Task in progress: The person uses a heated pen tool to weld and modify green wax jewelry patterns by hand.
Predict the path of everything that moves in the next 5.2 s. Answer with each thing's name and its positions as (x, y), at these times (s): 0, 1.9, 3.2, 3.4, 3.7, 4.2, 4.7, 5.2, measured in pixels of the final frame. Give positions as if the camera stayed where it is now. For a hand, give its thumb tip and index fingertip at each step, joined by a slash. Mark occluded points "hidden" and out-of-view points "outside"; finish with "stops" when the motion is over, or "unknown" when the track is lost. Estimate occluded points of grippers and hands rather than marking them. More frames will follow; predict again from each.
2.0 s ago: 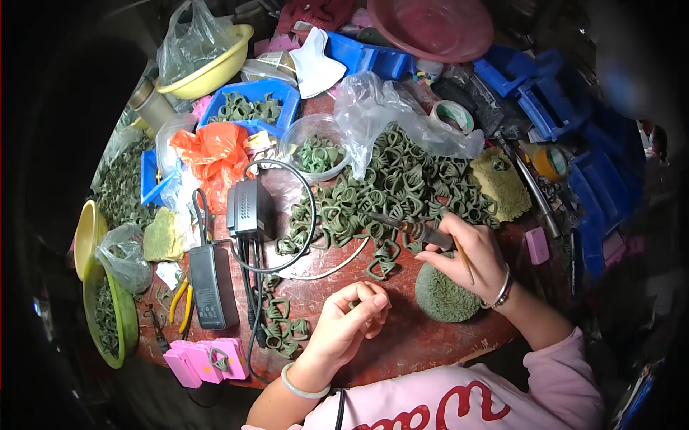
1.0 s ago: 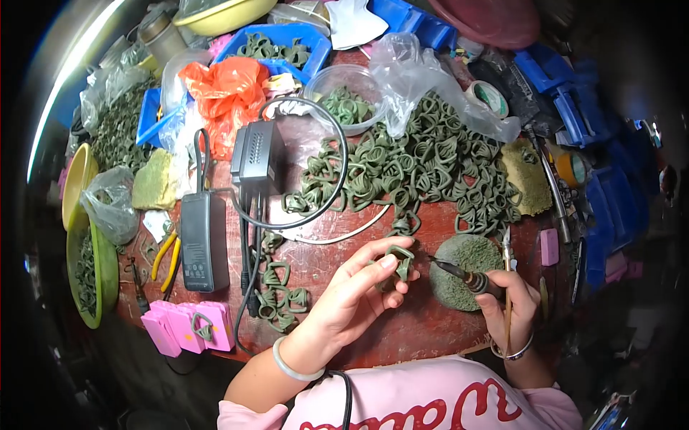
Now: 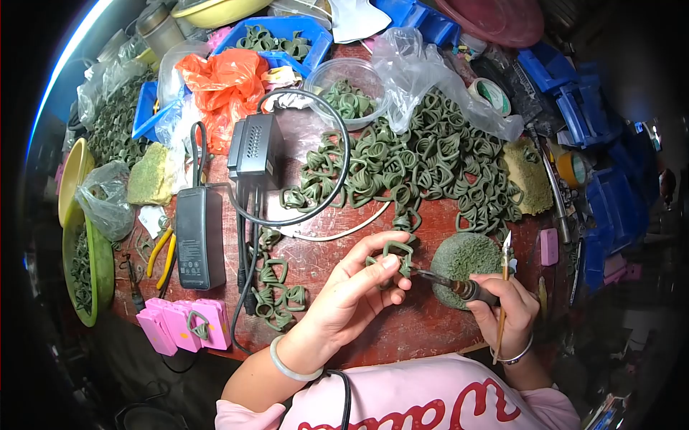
heated wax pen: (463, 288) hidden (472, 298) (471, 298) (470, 298) (483, 293) (493, 298) (490, 298)
wooden-handled craft knife: (503, 299) hidden (512, 309) (511, 309) (510, 309) (521, 306) (554, 309) (551, 309)
green wax ring: (398, 258) (415, 295) (423, 278) stops
green wax ring: (372, 263) (386, 284) (388, 283) (388, 283) (387, 284) (387, 283) (386, 288) (385, 288)
left hand: (393, 261)/(401, 234) (411, 289)/(408, 280) (417, 294)/(411, 278) unknown

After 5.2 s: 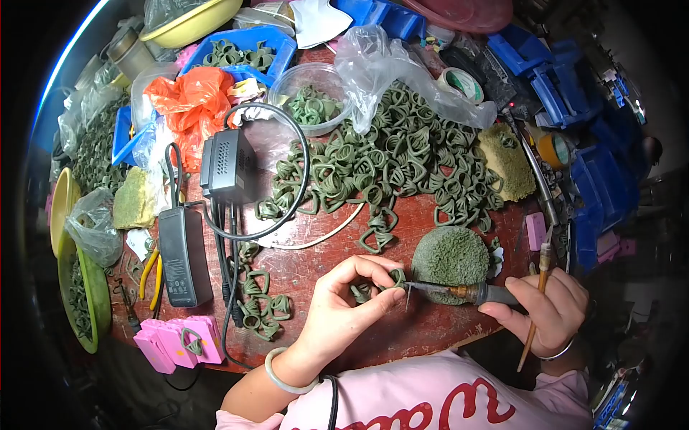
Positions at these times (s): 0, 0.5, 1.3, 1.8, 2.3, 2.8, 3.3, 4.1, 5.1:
heated wax pen: (472, 292) (473, 292) (484, 289) (490, 263) (491, 262) (471, 291) (458, 296) (457, 296) (470, 286)
wooden-handled craft knife: (538, 299) (540, 298) (552, 291) (529, 293) (524, 290) (509, 297) (499, 302) (499, 301) (506, 296)
left hand: (399, 298)/(389, 287) (400, 299)/(388, 286) (399, 299)/(388, 286) (398, 295)/(389, 283) (402, 298)/(391, 284) (400, 298)/(392, 283) (400, 299)/(391, 283) (399, 300)/(390, 285) (388, 287)/(385, 277)
right hand: (486, 312)/(516, 281) (488, 311)/(517, 280) (495, 306)/(525, 279) (497, 284)/(517, 272) (497, 279)/(513, 270) (470, 305)/(491, 285) (459, 311)/(478, 286) (458, 310)/(478, 286) (471, 300)/(487, 284)

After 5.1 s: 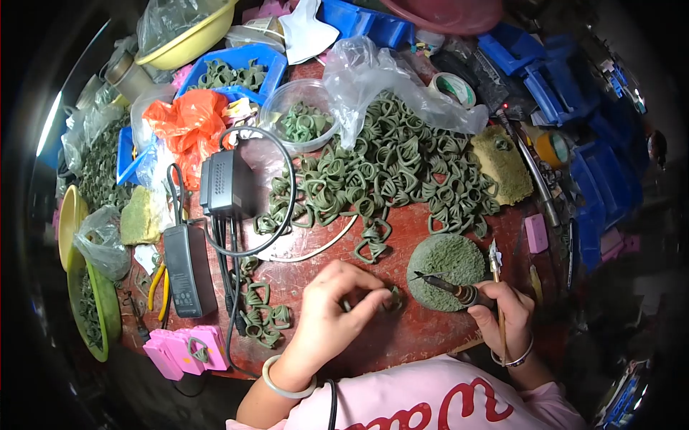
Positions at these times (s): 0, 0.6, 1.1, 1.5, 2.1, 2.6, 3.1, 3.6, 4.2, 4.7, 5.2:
heated wax pen: (463, 293) (462, 285) (464, 287) (466, 286) (469, 283) (470, 279) (469, 278) (468, 277) (466, 278) stops
green wax ring: (347, 305) (342, 294) (344, 292) (347, 291) (343, 290) (343, 291) (342, 290) (333, 261) (335, 285) stops
green wax ring: (369, 250) (375, 277) (389, 275) (386, 267) (382, 263) (377, 250) (379, 253) (343, 256) (345, 282) stops
green wax ring: (377, 231) (377, 231) (377, 231) (377, 231) (377, 231) (377, 231) (377, 231) (377, 231) (374, 265) (380, 271) (376, 273)
left hand: (381, 297)/(377, 286) (391, 295)/(378, 287) (380, 284)/(384, 270) (380, 287)/(384, 262) (375, 280)/(381, 267) (379, 280)/(383, 267) (376, 278)/(377, 266) (365, 246)/(346, 240) (377, 277)/(378, 268) (380, 287)/(372, 266) (380, 287)/(375, 254)
right hand: (463, 308)/(480, 291) (463, 302)/(480, 287) (463, 302)/(480, 287) (462, 302)/(480, 287) (466, 298)/(481, 287) stops

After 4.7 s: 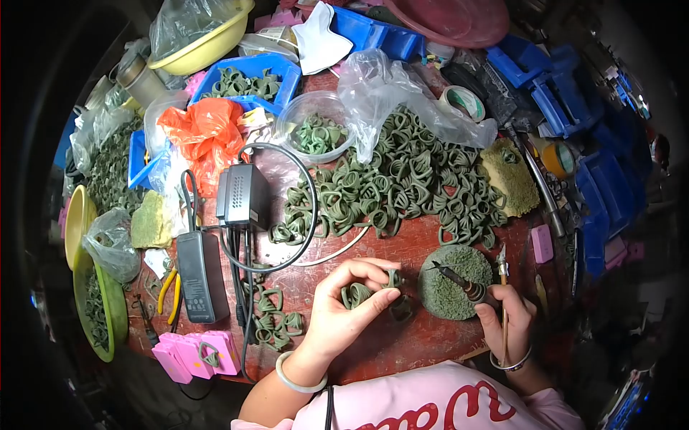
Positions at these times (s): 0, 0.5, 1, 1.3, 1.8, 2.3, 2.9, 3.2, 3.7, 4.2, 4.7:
heated wax pen: (473, 290) (472, 290) (472, 289) (472, 290) (468, 293) (493, 283) (454, 305) stops
wooden-handled craft knife: (505, 304) (505, 304) (504, 303) (504, 302) (502, 306) (524, 299) (495, 309) stops
green wax ring: (393, 281) (390, 282) (396, 286) (395, 286) (397, 291) (392, 293) (392, 295) (392, 296) stops
left hand: (393, 296)/(386, 276) (393, 296)/(389, 264) (390, 300)/(386, 267) (395, 301)/(390, 268) (400, 304)/(399, 274) (384, 307)/(386, 279) (381, 304)/(393, 279) (380, 306)/(394, 281) (380, 307)/(394, 280) (375, 305)/(395, 281) (374, 306)/(396, 283)
right hand: (471, 305)/(489, 294) (474, 304)/(489, 293) (473, 304)/(488, 292) (473, 305)/(488, 293) (468, 308)/(487, 296) (491, 299)/(510, 289) (457, 319)/(476, 297) stops

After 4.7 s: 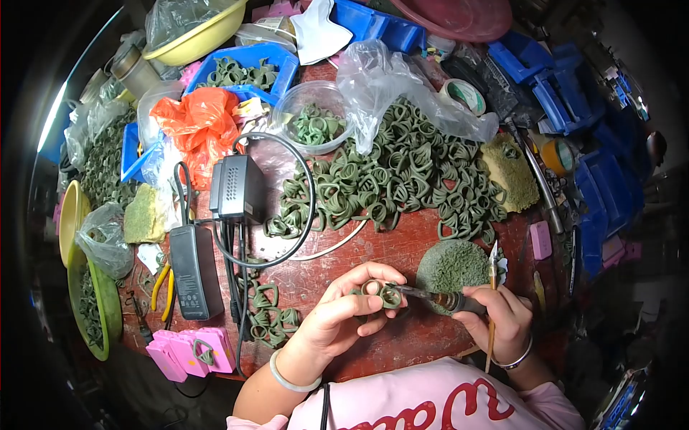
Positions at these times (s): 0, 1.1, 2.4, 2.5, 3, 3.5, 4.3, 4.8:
heated wax pen: (449, 301) (448, 302) (469, 292) stops
wooden-handled craft knife: (492, 306) (492, 307) (504, 303) (504, 303) (505, 302) (504, 302) stops
green wax ring: (357, 291) (358, 292) (349, 294) (347, 294) (349, 293) (348, 292) (338, 284) hidden
green wax ring: (371, 287) (372, 287) (363, 287) (361, 287) (359, 286) (357, 285) (349, 278) hidden
green wax ring: (390, 297) (391, 297) (390, 285) (390, 284) (384, 283) (388, 289) hidden hidden
left hand: (373, 302)/(395, 279) (375, 303)/(396, 279) (392, 302)/(382, 271) (391, 299)/(382, 269) (395, 298)/(383, 264) (391, 294)/(375, 260) (373, 278)/(361, 267) (351, 243)/(342, 217)
right hand: (453, 315)/(474, 293) (453, 316)/(474, 292) (468, 308)/(487, 293) stops

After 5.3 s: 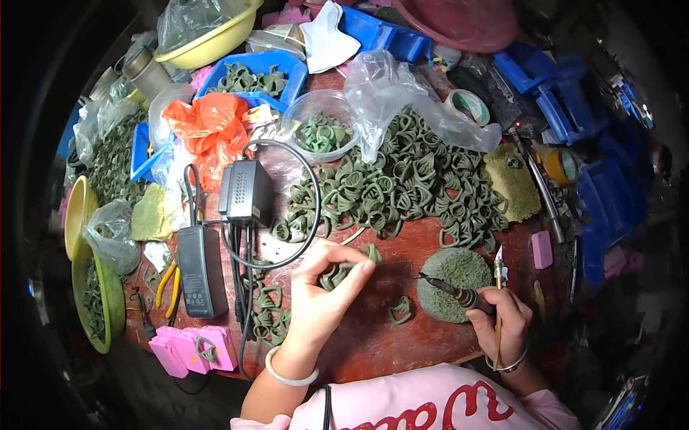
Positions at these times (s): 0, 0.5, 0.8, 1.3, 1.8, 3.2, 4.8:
heated wax pen: (464, 297) (464, 294) (462, 296) (428, 275) (425, 260) (452, 297) hidden
wooden-handled craft knife: (498, 306) (499, 307) (497, 309) (467, 292) (462, 288) (490, 308) hidden
green wax ring: (372, 255) (380, 279) (393, 290) (393, 307) (396, 308) (394, 280) (393, 281)
left hand: (365, 268)/(358, 262) (364, 277)/(367, 271) (377, 287)/(385, 272) (382, 299)/(394, 285) (385, 301)/(390, 291) (399, 297)/(396, 286) (398, 297)/(397, 286)
right hand: (462, 311)/(482, 295) (462, 310)/(483, 296) (461, 312)/(481, 298) (416, 304)/(430, 273) (418, 295)/(423, 269) (453, 311)/(469, 291) unknown

